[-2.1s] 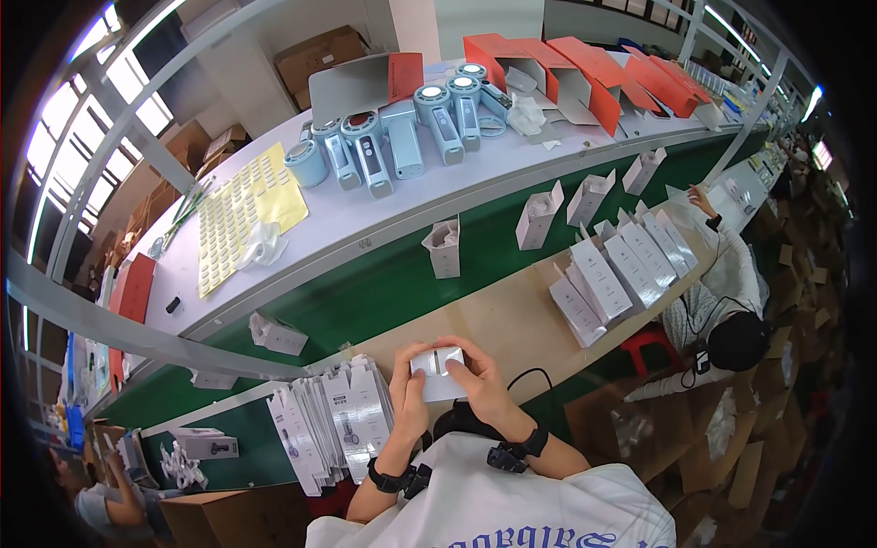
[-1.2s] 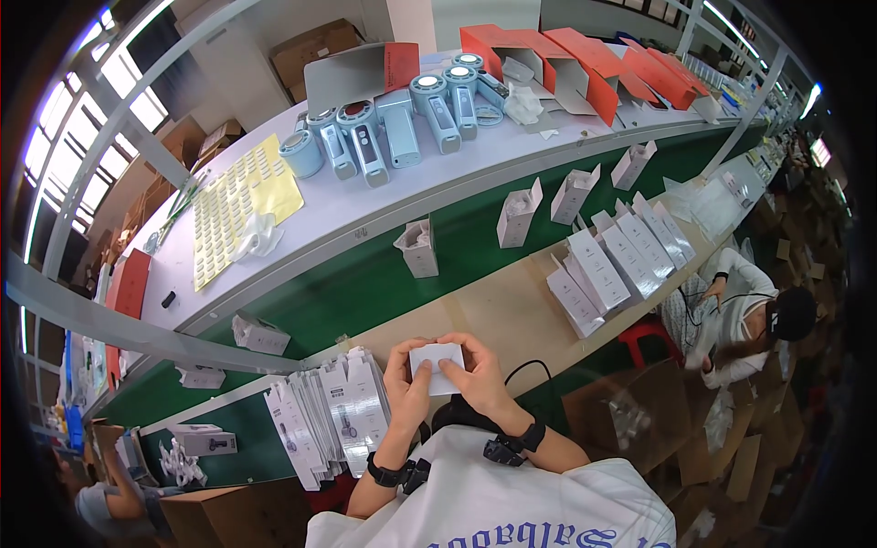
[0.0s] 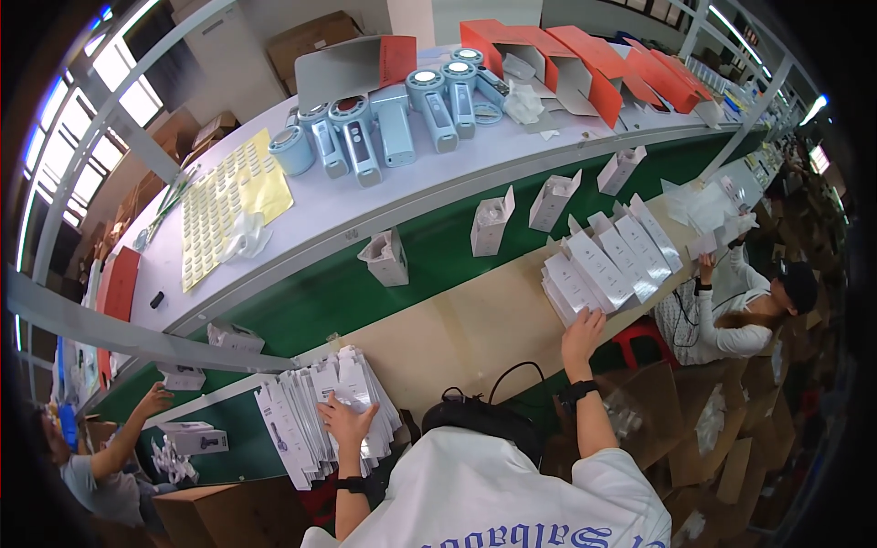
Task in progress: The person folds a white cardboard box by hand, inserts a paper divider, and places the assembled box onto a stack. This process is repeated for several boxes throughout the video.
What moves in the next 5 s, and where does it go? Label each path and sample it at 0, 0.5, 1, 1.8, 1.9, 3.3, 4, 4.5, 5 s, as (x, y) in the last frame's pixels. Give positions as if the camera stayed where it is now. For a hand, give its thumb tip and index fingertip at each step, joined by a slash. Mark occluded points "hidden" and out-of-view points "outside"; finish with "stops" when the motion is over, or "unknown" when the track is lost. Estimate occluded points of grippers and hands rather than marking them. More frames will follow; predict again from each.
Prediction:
white cardboard box: (348, 404) (396, 376) (412, 384) (409, 391) (409, 391) (434, 362) (431, 370) (433, 370) (437, 341)
left hand: (375, 409)/(327, 396) (421, 410)/(385, 358) (434, 424)/(413, 359) (434, 431)/(424, 368) (434, 430)/(426, 368) (424, 374)/(409, 341) (418, 370)/(417, 347) (422, 364)/(418, 345) (431, 399)/(401, 364)
right hand: (572, 327)/(585, 309) (448, 356)/(434, 351) (461, 373)/(444, 370) (454, 385)/(444, 369) (453, 386)/(443, 369) (456, 356)/(446, 320) (439, 368)/(434, 341) (439, 362)/(436, 339) (480, 351)/(475, 335)

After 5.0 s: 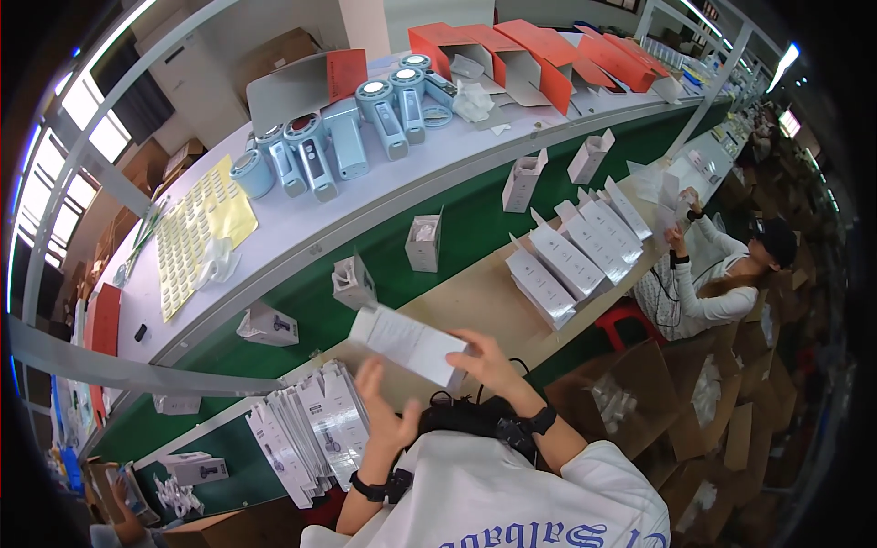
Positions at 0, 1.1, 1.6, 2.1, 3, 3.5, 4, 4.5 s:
white cardboard box: (411, 345) (529, 296) stops
white cardboard box: (336, 422) (342, 413) (389, 400) (388, 374) (409, 373) stops
left hand: (412, 403)/(379, 372) (375, 415)/(317, 391) (423, 430)/(398, 375) (414, 388)/(379, 363) (392, 380)/(385, 360) (401, 380)/(393, 366) (407, 379)/(393, 360) (406, 370)/(397, 354)
right hand: (455, 350)/(450, 336) (429, 369)/(424, 355) (424, 392)/(411, 385) (428, 371)/(426, 338) (430, 358)/(417, 330) (418, 375)/(410, 350) (417, 372)/(414, 351) (422, 364)/(415, 346)

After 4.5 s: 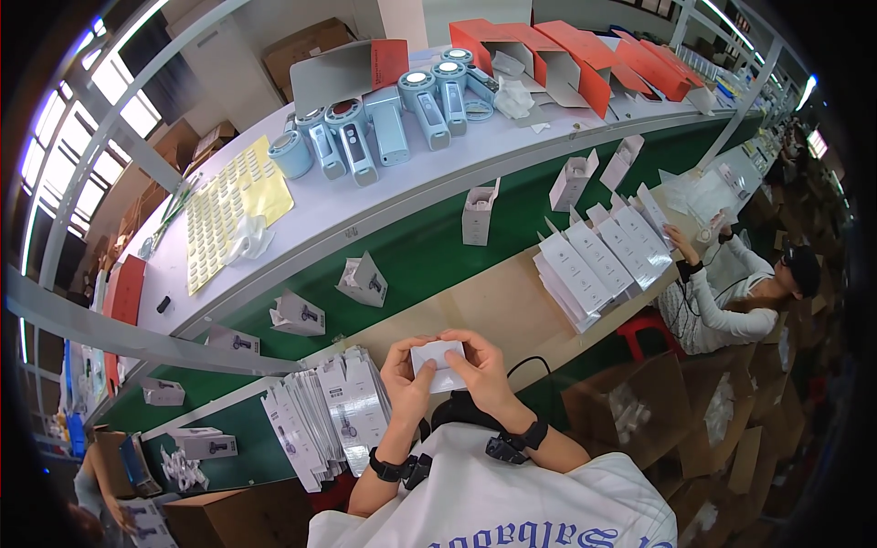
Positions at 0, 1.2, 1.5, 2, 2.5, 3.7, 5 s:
white cardboard box: (438, 366) (545, 308) stops
white cardboard box: (354, 408) (354, 408) (352, 408) (363, 387) (391, 388) (414, 375) (423, 370)
left hand: (431, 360)/(424, 342) (392, 406)/(341, 389) (393, 411)/(340, 391) (419, 420)/(377, 367) (428, 427)/(407, 362) (411, 378)/(397, 351) (417, 364)/(411, 345)
right hand: (448, 354)/(442, 336) (496, 330)/(498, 315) (431, 376)/(426, 367) (425, 378)/(414, 368) (444, 382)/(427, 373) (447, 354)/(432, 320) (431, 362)/(430, 340)

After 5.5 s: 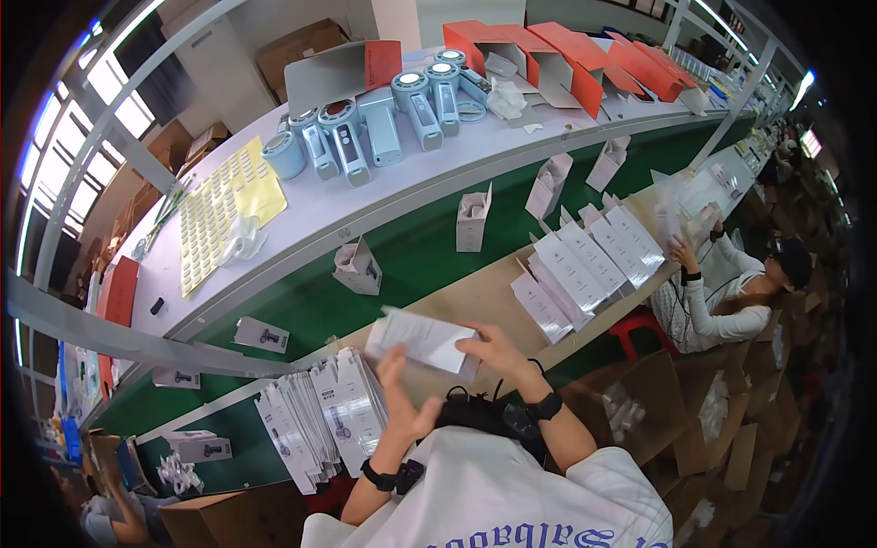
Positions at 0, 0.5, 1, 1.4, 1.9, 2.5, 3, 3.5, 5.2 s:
white cardboard box: (425, 342) (532, 304) (526, 312) (526, 312) (526, 312) (526, 312) (526, 312) (526, 312) hidden
white cardboard box: (348, 410) (348, 410) (353, 402) (377, 393) (397, 359) (418, 360) (419, 366) (422, 367) (526, 312)
left hand: (425, 384)/(391, 355) (381, 404)/(334, 394) (394, 412)/(341, 379) (424, 426)/(392, 363) (422, 381)/(385, 353) (412, 368)/(392, 347) (402, 368)/(401, 353) (416, 369)/(406, 351) (383, 410)/(337, 396)
right hand: (461, 345)/(458, 329) (545, 330)/(552, 309) (430, 369)/(422, 356) (440, 372)/(424, 370) (441, 356)/(430, 331) (436, 360)/(434, 321) (435, 360)/(425, 335) (428, 365)/(425, 341) (482, 346)/(487, 319)

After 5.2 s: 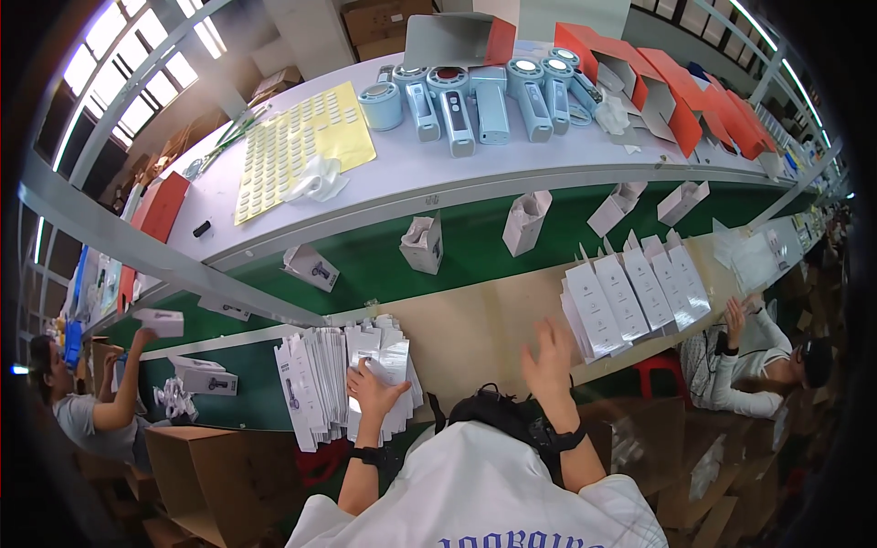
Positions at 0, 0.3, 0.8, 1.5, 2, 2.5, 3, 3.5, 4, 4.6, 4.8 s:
white cardboard box: (378, 379) (424, 366) (452, 371) (446, 334) (485, 348) (479, 352) (478, 357) (476, 358) (550, 313) (588, 305) (602, 304)
white cardboard box: hidden hidden (379, 380) (379, 380) (379, 380) (379, 380) (379, 380) (379, 380) (379, 380) (396, 376) (402, 379)
left hand: (406, 386)/(362, 362) (441, 402)/(409, 348) (458, 417)/(448, 360) (457, 373)/(429, 332) (473, 358)/(454, 321) (454, 354)/(451, 328) (459, 355)/(459, 335) (451, 352)/(451, 333) (400, 375)/(362, 358) (396, 382)/(356, 355) (397, 380)/(354, 349)
right hand: (527, 347)/(539, 322) (484, 364)/(474, 349) (497, 372)/(482, 360) (511, 338)/(488, 324) (495, 362)/(501, 320) (490, 348)/(480, 320) (477, 362)/(481, 329) (494, 344)/(491, 321) (550, 355)/(554, 327) (587, 343)/(594, 323) (601, 338)/(608, 319)

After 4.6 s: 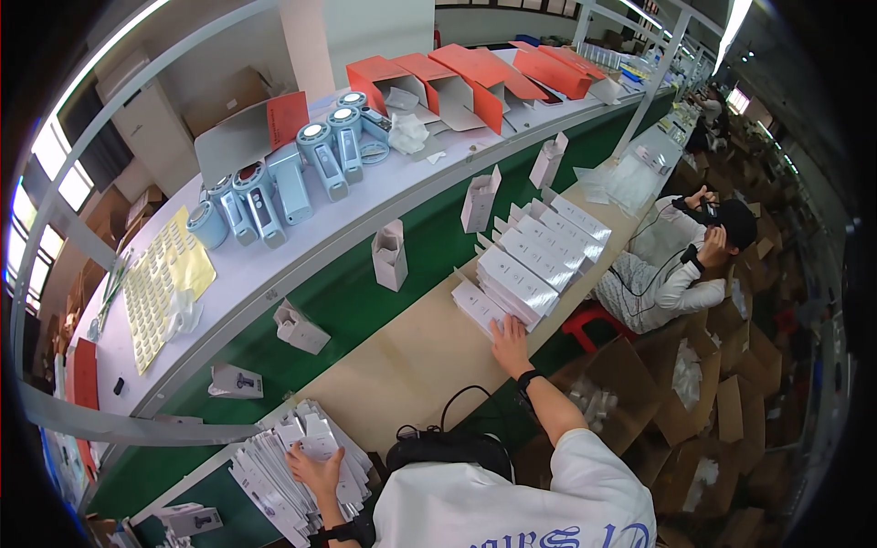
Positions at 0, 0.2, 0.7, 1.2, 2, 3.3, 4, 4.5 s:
white cardboard box: (318, 452) (316, 454) (351, 414) (345, 423) (337, 414) (356, 426) (365, 423) (413, 343)
left hand: (340, 454)/(295, 445) (338, 452)/(290, 441) (405, 437)/(355, 381) (406, 447)/(366, 385) (364, 411)/(334, 390) (362, 418)/(351, 403) (371, 413)/(357, 396) (355, 419)/(313, 411)
right hand: (498, 341)/(496, 321) (509, 330)/(507, 311) (401, 392)/(393, 399) (409, 402)/(399, 396) (379, 405)/(370, 365) (376, 413)/(369, 390) (385, 393)/(372, 374) (437, 375)/(434, 345)

